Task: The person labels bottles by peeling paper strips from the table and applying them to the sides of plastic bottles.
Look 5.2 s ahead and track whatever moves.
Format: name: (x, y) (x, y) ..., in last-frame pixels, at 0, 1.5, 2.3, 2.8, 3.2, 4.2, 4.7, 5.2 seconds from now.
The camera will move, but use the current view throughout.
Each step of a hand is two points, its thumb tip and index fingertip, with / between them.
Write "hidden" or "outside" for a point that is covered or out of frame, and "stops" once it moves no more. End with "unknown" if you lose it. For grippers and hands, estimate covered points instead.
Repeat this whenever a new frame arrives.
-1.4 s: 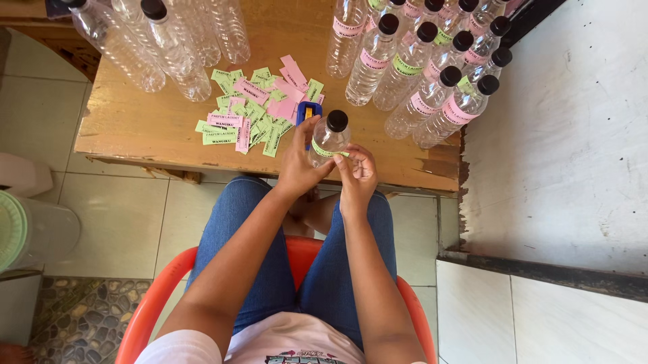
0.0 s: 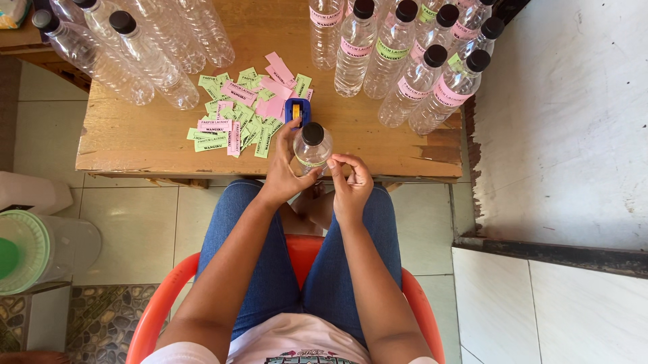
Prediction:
left hand: (321, 172)/(297, 118) (321, 172)/(300, 123) (321, 172)/(296, 120) (321, 173)/(297, 122) (321, 172)/(297, 122) (325, 169)/(294, 121) (335, 165)/(295, 124) (334, 162)/(300, 125)
right hand: (328, 161)/(334, 158) (330, 156)/(335, 156) (340, 154)/(336, 146) (337, 150)/(338, 146) (344, 153)/(336, 145) (342, 156)/(343, 142) (312, 176)/(337, 142) (321, 174)/(336, 143)

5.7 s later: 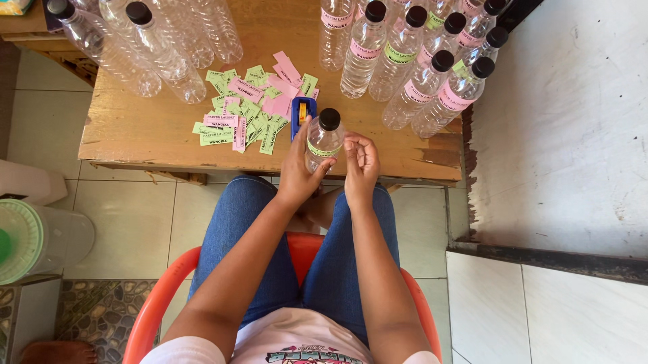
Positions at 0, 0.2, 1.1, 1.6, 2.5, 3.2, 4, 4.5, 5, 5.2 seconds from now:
clear bottle with green label and black cap: (323, 142) (325, 142) (323, 139) (321, 138) (321, 142) (327, 143) (436, 143) (444, 134) stops
left hand: (337, 159)/(308, 115) (338, 158)/(310, 113) (336, 158)/(308, 114) (335, 157)/(307, 115) (334, 159)/(308, 116) (342, 166)/(314, 120) (412, 179)/(411, 148) (423, 178)/(421, 145) (420, 178)/(418, 145) (417, 178)/(414, 145)
right hand: (347, 142)/(347, 138) (351, 148)/(349, 146) (349, 142)/(347, 142) (344, 139)/(345, 136) (349, 142)/(350, 134) (311, 166)/(343, 143) (401, 161)/(442, 158) (416, 158)/(454, 148) (414, 156)/(456, 148) (410, 160)/(459, 153)

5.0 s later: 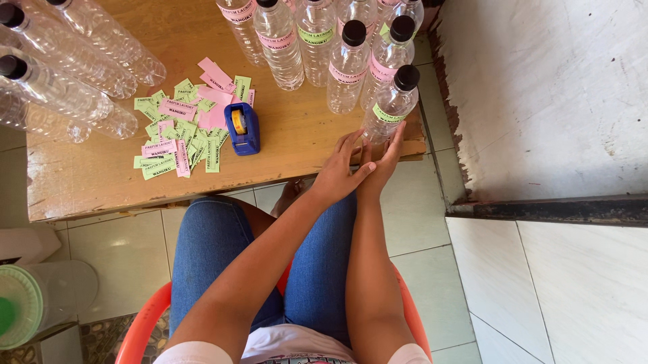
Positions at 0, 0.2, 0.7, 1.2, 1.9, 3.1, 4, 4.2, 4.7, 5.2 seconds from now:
clear bottle with pink label and black cap: (243, 24) (243, 24) (243, 24) (243, 24) (243, 24) (243, 24) (230, 8) (212, 23) (305, 117) (344, 116)
left hand: (373, 166)/(364, 129) (370, 167)/(360, 130) (330, 182)/(323, 150) (288, 181)/(281, 158) (132, 175)/(140, 164) (206, 31)/outside (253, 46)/(220, 21) (237, 66)/(204, 37) (320, 146)/(294, 120) (343, 150)/(326, 116)
right hand: (368, 140)/(408, 122) (365, 145)/(412, 128) (327, 152)/(340, 151) (284, 162)/(285, 147) (271, 161)/(280, 145) (276, 159)/(283, 139) (278, 152)/(285, 134) (278, 153)/(285, 133) (321, 157)/(338, 141) (341, 156)/(357, 138)

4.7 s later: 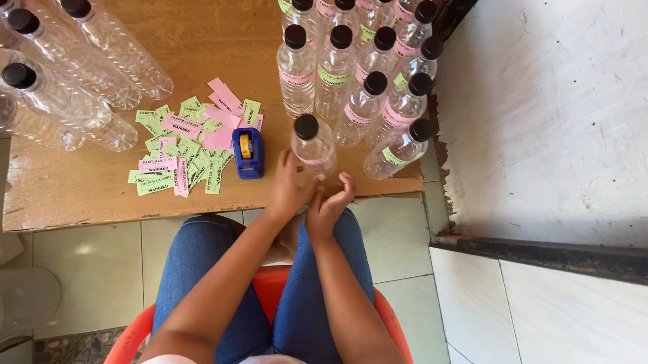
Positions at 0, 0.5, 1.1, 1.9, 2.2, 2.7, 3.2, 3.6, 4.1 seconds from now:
clear bottle with pink label and black cap: (314, 150) (352, 153) (359, 149) stops
clear bottle with pink label and black cap: (297, 74) (297, 74) (297, 74) (297, 74) (297, 74) (297, 76) (296, 77) (303, 104) (319, 108)
left hand: (324, 177)/(300, 150) (346, 184)/(333, 149) (348, 182)/(339, 146) (336, 180)/(332, 144) (305, 168)/(290, 144) (311, 119)/(276, 82) (303, 111)/(280, 85) (307, 136)/(282, 110) (323, 140)/(301, 108)
right hand: (324, 189)/(342, 175) (344, 190)/(362, 175) (346, 187)/(365, 172) (338, 188)/(359, 180) (312, 187)/(314, 181) (298, 184)/(301, 157) (296, 183)/(298, 156) (299, 184)/(306, 155) (299, 185)/(314, 157)

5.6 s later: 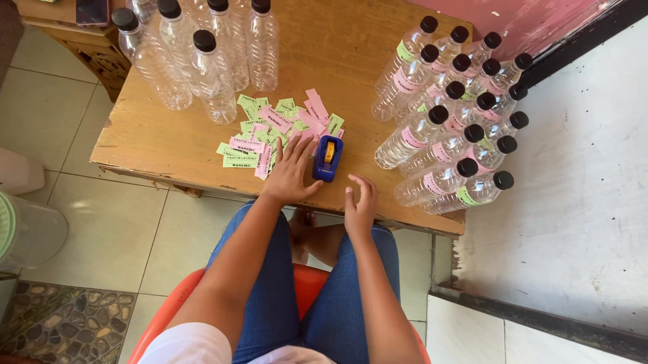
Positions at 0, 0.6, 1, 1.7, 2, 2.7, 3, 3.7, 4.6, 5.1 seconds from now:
strip of clear tape: hidden hidden hidden (326, 171) (324, 173) (325, 176) (324, 176) (325, 178) (327, 183) (328, 187)
right hand: (352, 187)/(351, 174) (329, 162)/(323, 162) (327, 162)/(326, 159) (324, 175)/(322, 174) (333, 178)/(322, 175) (335, 185)/(323, 181) (334, 187)/(322, 183) (335, 190)/(322, 185) (339, 194)/(323, 192) (339, 200)/(324, 199)

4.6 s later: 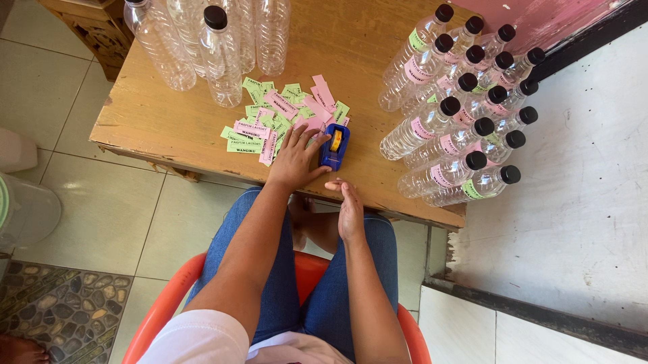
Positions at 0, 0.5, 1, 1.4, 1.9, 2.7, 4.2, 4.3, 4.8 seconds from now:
strip of clear tape: (333, 172) (334, 176) (334, 179) (333, 182) (333, 183) (331, 188) stops
left hand: (332, 171)/(329, 135) (333, 171)/(329, 135) (333, 171)/(329, 135) (333, 171)/(330, 135) (332, 170)/(329, 134) (333, 171)/(330, 135) (334, 171)/(330, 135) (334, 171)/(330, 135) (317, 162)/(328, 132)
right hand: (345, 183)/(329, 181) (345, 190)/(330, 188) (337, 198)/(329, 194) (337, 200)/(329, 198) (338, 200)/(329, 200) (333, 208)/(325, 204) (330, 209)/(320, 210) stops

